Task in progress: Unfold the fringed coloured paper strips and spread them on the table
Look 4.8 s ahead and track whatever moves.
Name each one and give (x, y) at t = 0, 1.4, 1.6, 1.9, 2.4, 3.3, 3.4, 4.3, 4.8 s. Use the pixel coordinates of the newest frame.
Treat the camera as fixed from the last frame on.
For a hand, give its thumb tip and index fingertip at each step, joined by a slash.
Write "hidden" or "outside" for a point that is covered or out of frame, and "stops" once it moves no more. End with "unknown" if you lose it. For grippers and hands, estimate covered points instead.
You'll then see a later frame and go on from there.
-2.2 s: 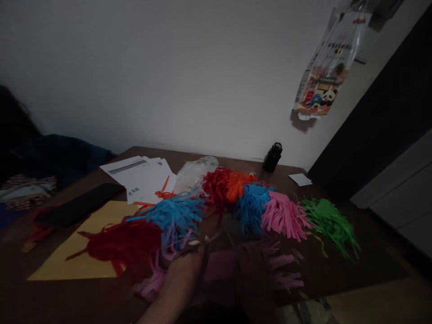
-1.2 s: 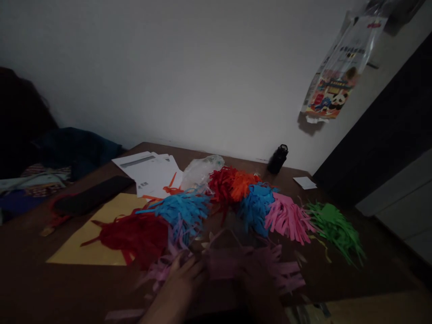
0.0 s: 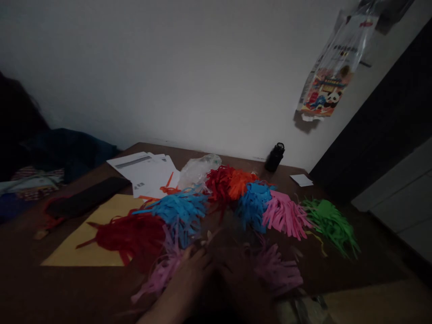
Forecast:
pink fringed paper strip: (219, 265) (220, 265) (220, 270) (221, 271) (224, 270) (220, 264) (222, 265) (226, 256) (225, 256)
left hand: (215, 266)/(217, 270) (213, 270)/(217, 268) (210, 270)/(213, 273) (206, 276)/(215, 273) (204, 267)/(211, 264) (211, 269)/(215, 270) (206, 269)/(212, 269) (222, 263)/(226, 257) (215, 280)/(228, 274)
right hand: (221, 269)/(212, 269) (217, 267)/(210, 259) (229, 271)/(221, 271) (234, 273)/(229, 273) (245, 269)/(241, 273) (230, 267)/(218, 266) unknown

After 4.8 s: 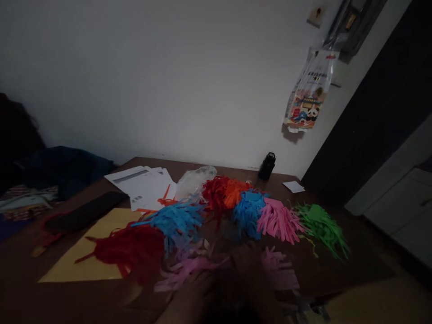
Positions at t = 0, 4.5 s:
left hand: (213, 290)/(225, 283) (199, 275)/(206, 278)

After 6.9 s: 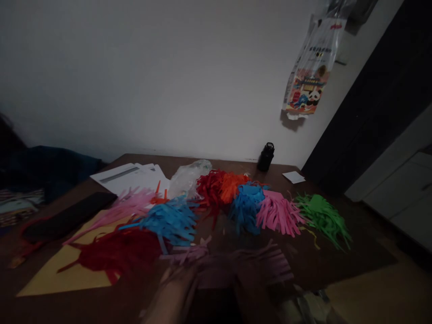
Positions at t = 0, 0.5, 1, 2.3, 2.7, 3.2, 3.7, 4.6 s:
pink fringed paper strip: (219, 270) (217, 268) (216, 270) (213, 279) (214, 283) (219, 283) (214, 316) (215, 287)
left hand: (196, 279)/(208, 267) (192, 271)/(203, 254) (201, 279)/(212, 264) (199, 279)/(210, 268) (201, 283)/(208, 282) (198, 275)/(209, 271) (201, 318)/(207, 318) (197, 283)/(204, 281)
right hand: (224, 289)/(225, 272) (231, 257)/(230, 258) (223, 274)/(220, 280) (220, 277)/(221, 287) (221, 280)/(222, 290) (236, 274)/(230, 268) (222, 307)/(224, 318) (232, 274)/(232, 282)

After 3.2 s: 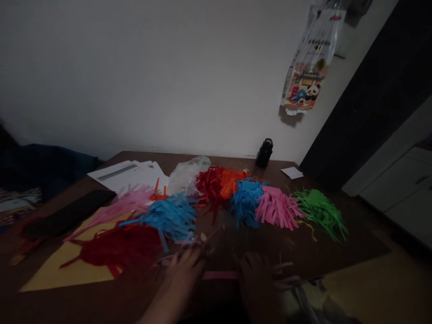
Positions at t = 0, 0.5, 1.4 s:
pink fringed paper strip: (219, 274) (215, 305) (216, 278)
left hand: (198, 268)/(210, 264) (202, 307)/(208, 307) (197, 275)/(205, 273)
right hand: (236, 266)/(230, 261) (222, 297)/(225, 307) (232, 266)/(232, 273)

